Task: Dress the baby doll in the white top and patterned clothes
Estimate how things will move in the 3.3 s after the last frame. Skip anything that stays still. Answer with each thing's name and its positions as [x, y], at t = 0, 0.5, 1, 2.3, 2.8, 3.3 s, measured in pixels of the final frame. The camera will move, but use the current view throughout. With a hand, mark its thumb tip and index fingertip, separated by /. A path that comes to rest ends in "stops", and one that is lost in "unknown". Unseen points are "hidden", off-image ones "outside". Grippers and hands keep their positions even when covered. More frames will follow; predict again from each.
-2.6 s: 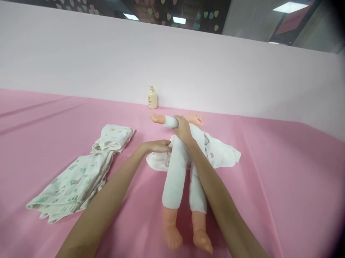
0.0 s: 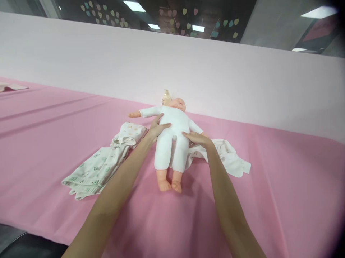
left hand: [172, 125]/[164, 113] [166, 123]/[162, 118] [166, 125]/[170, 121] unknown
right hand: [181, 132]/[182, 137] [178, 130]/[178, 131] [186, 134]/[184, 136] unknown

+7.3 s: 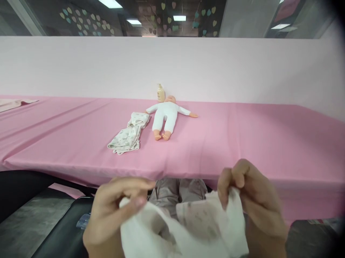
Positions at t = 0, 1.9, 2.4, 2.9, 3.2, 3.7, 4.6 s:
white baby top with green print: hidden [192, 241] [177, 223] [187, 194] [181, 192] [207, 241] [174, 191]

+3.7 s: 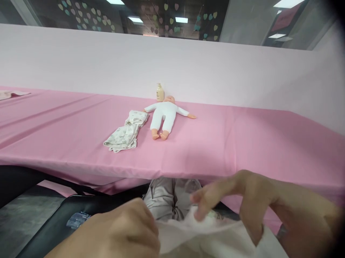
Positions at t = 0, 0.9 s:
white baby top with green print: [202, 238] [171, 191]
left hand: [159, 252]/outside [171, 168]/[161, 174]
right hand: [236, 245]/[245, 240] [185, 166]/[185, 171]

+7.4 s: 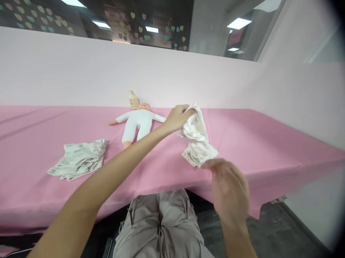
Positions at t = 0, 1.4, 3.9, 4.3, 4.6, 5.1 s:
white baby top with pastel print: [195, 125] [156, 145] [181, 143] [175, 142] [173, 141] [171, 137]
left hand: [195, 111]/[192, 118] [140, 110]/[152, 110] [152, 130]/[151, 131] [153, 125]/[151, 125] [154, 122]/[152, 123] [149, 122]/[150, 122]
right hand: [218, 169]/[209, 177] [162, 116]/[161, 109] [193, 120]/[195, 121] [184, 124]/[185, 125] [180, 123]/[181, 123] [184, 119]/[186, 121]

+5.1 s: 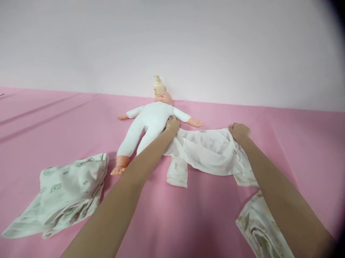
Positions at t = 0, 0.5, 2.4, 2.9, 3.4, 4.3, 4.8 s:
baby doll: [151, 122] [151, 122] [151, 122] [150, 118] [149, 115] [233, 157] [217, 157]
white baby top with pastel print: [206, 151] [207, 152] [211, 154] [173, 157] stops
left hand: [176, 125]/[177, 124] [172, 158]/[183, 143] [168, 168]/[178, 162] unknown
right hand: [231, 126]/[233, 129] [245, 159]/[234, 158] outside unknown

